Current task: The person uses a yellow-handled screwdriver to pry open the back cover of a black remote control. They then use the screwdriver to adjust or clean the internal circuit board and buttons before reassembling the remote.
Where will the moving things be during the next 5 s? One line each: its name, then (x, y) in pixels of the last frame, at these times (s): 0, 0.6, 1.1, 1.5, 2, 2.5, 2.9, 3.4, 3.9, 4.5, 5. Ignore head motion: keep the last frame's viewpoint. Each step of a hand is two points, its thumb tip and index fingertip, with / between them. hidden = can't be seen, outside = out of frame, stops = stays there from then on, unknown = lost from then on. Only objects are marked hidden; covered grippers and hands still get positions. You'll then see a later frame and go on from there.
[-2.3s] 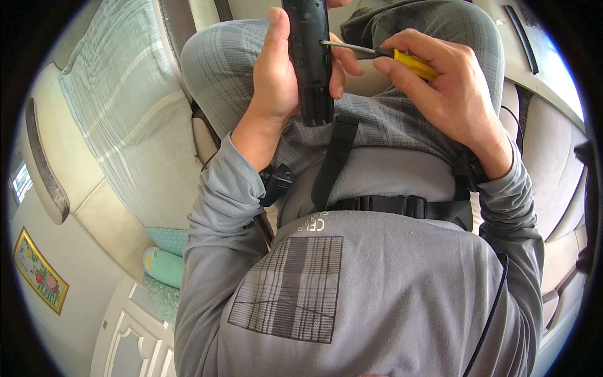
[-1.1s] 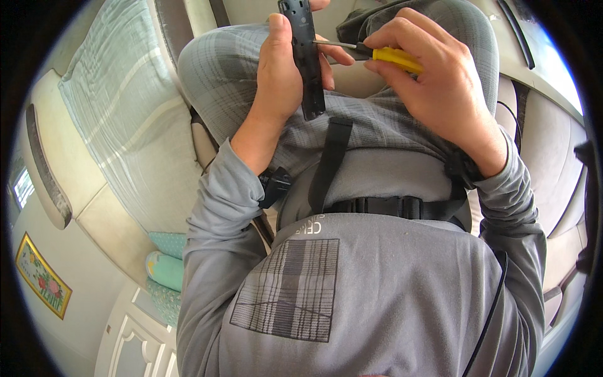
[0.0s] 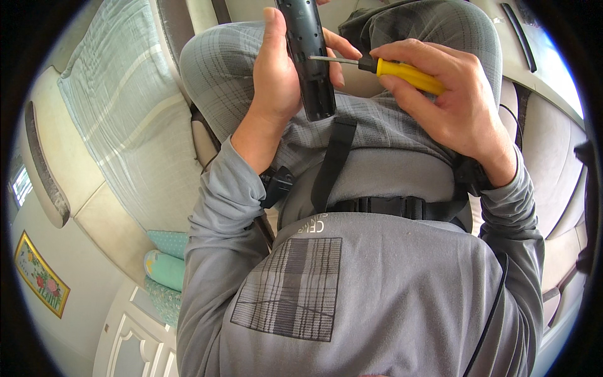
black remote control: (309, 53) (307, 55) (304, 55) (304, 55) (297, 55) (298, 53) (299, 56) (292, 52) (291, 51) (304, 54) (300, 50)
yellow-handled screwdriver: (379, 67) (378, 72) (385, 68) (383, 66) (374, 63) (372, 62) (377, 64) (388, 66) (386, 78) (375, 82) (361, 82)
left hand: (260, 10)/outside (263, 10)/(324, 2) (261, 11)/(324, 1) (260, 11)/outside (257, 16)/(313, 1) (262, 15)/(312, 5) (262, 15)/(317, 3) (251, 8)/outside (246, 7)/outside (260, 8)/(317, 12) (264, 18)/(306, 17)
right hand: (394, 81)/(380, 55) (393, 85)/(379, 62) (396, 83)/(383, 57) (397, 80)/(383, 53) (385, 80)/(368, 55) (380, 72)/(367, 54) (383, 71)/(370, 57) (400, 75)/(381, 62) (396, 90)/(381, 72) (383, 91)/(366, 75) (371, 89)/(356, 72)

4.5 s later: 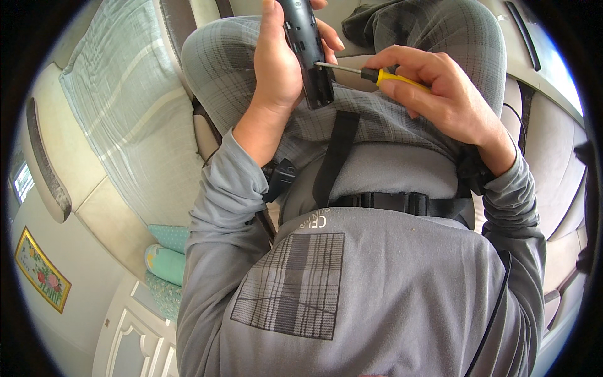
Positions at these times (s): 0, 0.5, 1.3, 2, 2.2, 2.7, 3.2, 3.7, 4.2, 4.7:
black remote control: (307, 47) (303, 43) (283, 38) (275, 38) (288, 35) (326, 26) (337, 37) (335, 42) (337, 43) (356, 54)
yellow-handled screwdriver: (379, 76) (365, 75) (352, 62) (347, 65) (364, 76) (384, 50) (396, 51) (394, 57) (410, 51) (435, 29)
left hand: (262, 1)/(321, 6) (267, 11)/(310, 10) (235, 15)/(285, 8) (224, 18)/(272, 6) (229, 15)/(284, 1) (291, 9)/outside (304, 32)/(307, 10) (303, 40)/(306, 18) (268, 29)/(295, 32) (274, 71)/(308, 70)
right hand: (386, 85)/(369, 69) (375, 82)/(359, 65) (358, 67)/(345, 55) (351, 74)/(337, 64) (372, 88)/(358, 73) (364, 72)/(352, 57) (372, 67)/(360, 58) (371, 76)/(357, 64) (385, 66)/(373, 53) (415, 28)/(403, 40)

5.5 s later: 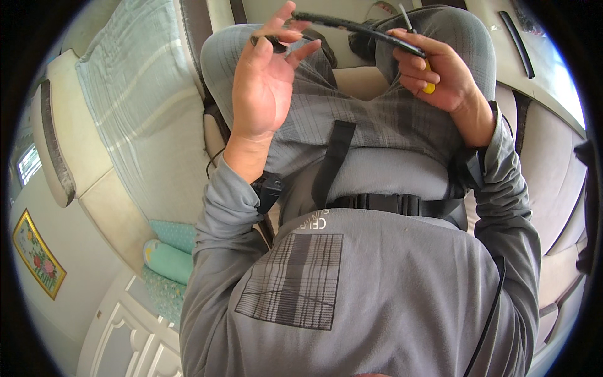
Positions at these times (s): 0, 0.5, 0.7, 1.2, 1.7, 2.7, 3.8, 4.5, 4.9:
black remote control: (358, 29) (344, 98) (352, 122) (354, 123) (347, 122) (344, 108) (364, 108) (363, 111) (361, 105)
yellow-handled screwdriver: (417, 45) (412, 46) (374, 59) (403, 56) (515, 35) (500, 27) (440, 65) (421, 71) (419, 72)
small black remote end cap: (269, 43) (338, 40) (340, 81) (373, 75) (495, 28) hidden hidden hidden hidden
left hand: (258, 38)/(296, 30) (338, 55)/(351, 60) (361, 81)/(364, 72) (375, 98)/(373, 87) (352, 88)/(363, 92) (350, 80)/(343, 33) (372, 100)/(375, 58) (382, 99)/(382, 80) (386, 116)/(372, 81)
right hand: (409, 35)/(386, 33) (378, 59)/(375, 59) (358, 70)/(364, 54) (385, 62)/(390, 50) (501, 26)/(503, 30) (488, 27)/(492, 23) (423, 75)/(407, 67) (402, 81)/(396, 83) (399, 81)/(395, 84)

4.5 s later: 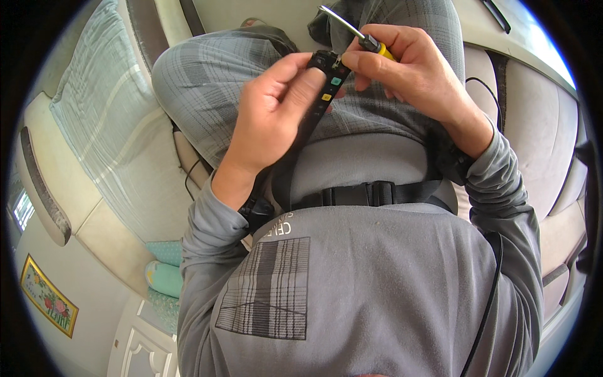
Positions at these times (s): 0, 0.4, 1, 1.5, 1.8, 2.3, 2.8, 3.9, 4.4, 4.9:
black remote control: (316, 100) (314, 94) (311, 92) (319, 93) (313, 97) (305, 85) (306, 86) (311, 83) (308, 87) (317, 92)
yellow-handled screwdriver: (372, 44) (370, 46) (360, 48) (358, 51) (356, 58) (375, 56) (367, 62) (357, 57) (386, 64) (380, 83)
left hand: (332, 83)/(332, 63) (344, 99)/(322, 66) (344, 100)/(326, 54) (344, 108)/(325, 65) (338, 105)/(324, 58) (337, 98)/(313, 72) (338, 97)/(316, 67) (335, 90)/(305, 69) (330, 93)/(313, 65) (329, 101)/(317, 69)
right hand: (350, 59)/(349, 63) (348, 61)/(347, 65) (339, 70)/(331, 68) (342, 87)/(319, 63) (342, 90)/(316, 65) (346, 74)/(335, 53) (342, 76)/(337, 60) (343, 79)/(338, 65) (385, 72)/(368, 56) (383, 87)/(365, 68)

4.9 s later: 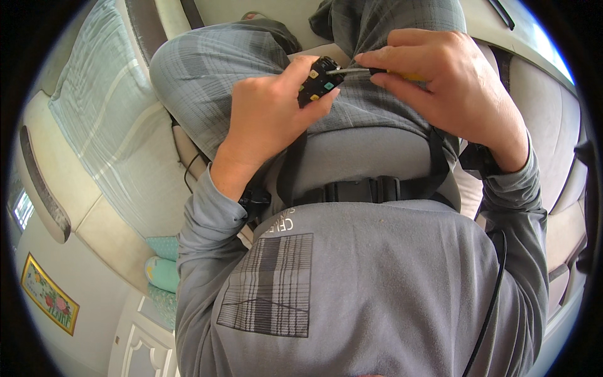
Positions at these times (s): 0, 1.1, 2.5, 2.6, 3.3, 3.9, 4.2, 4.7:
black remote control: (318, 83) (307, 84) (301, 82) (300, 82) (255, 84) (260, 86) (267, 88) (272, 88)
yellow-handled screwdriver: (383, 73) (401, 49) (389, 56) (390, 57) (387, 55) (378, 65) (374, 66) (372, 69)
left hand: (330, 92)/(318, 60) (329, 91)/(308, 71) (331, 96)/(311, 54) (329, 94)/(310, 46) (221, 45)/(297, 36) (192, 49)/(308, 30) (196, 52)/(315, 31) (203, 50)/(322, 33)
right hand: (385, 77)/(367, 57) (397, 56)/(376, 43) (385, 67)/(370, 51) (388, 67)/(371, 51) (385, 67)/(368, 50) (379, 76)/(360, 59) (375, 78)/(357, 61) (374, 82)/(356, 65)

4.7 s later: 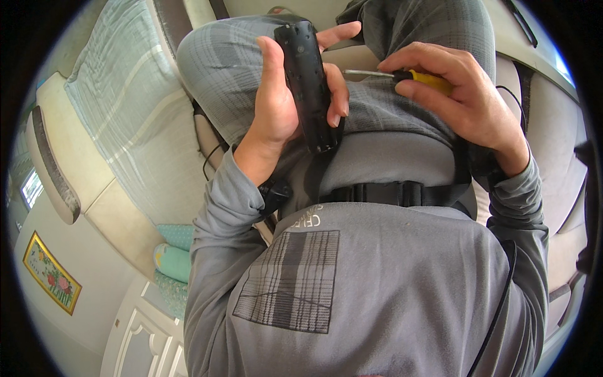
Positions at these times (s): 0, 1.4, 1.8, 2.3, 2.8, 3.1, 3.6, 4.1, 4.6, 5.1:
black remote control: (308, 85) (353, 76) (354, 77) (353, 77) (352, 77) (353, 78) (355, 81) (351, 73) (337, 67) (342, 73)
yellow-handled screwdriver: (405, 76) (404, 40) (403, 41) (406, 44) (416, 41) (414, 56) (413, 53) (413, 49) (404, 59) (410, 95)
left hand: (243, 40)/(357, 35) (376, 95)/(364, 58) (375, 89)/(364, 61) (371, 91)/(361, 61) (370, 91)/(361, 60) (370, 95)/(364, 69) (371, 97)/(366, 66) (370, 88)/(356, 53) (362, 76)/(335, 40) (367, 85)/(341, 48)
right hand: (406, 89)/(390, 70) (386, 49)/(376, 52) (385, 54)/(377, 54) (393, 62)/(377, 57) (395, 66)/(379, 52) (390, 80)/(382, 61) (392, 81)/(390, 66) (385, 60)/(378, 38) (376, 59)/(365, 37) (389, 71)/(372, 53)

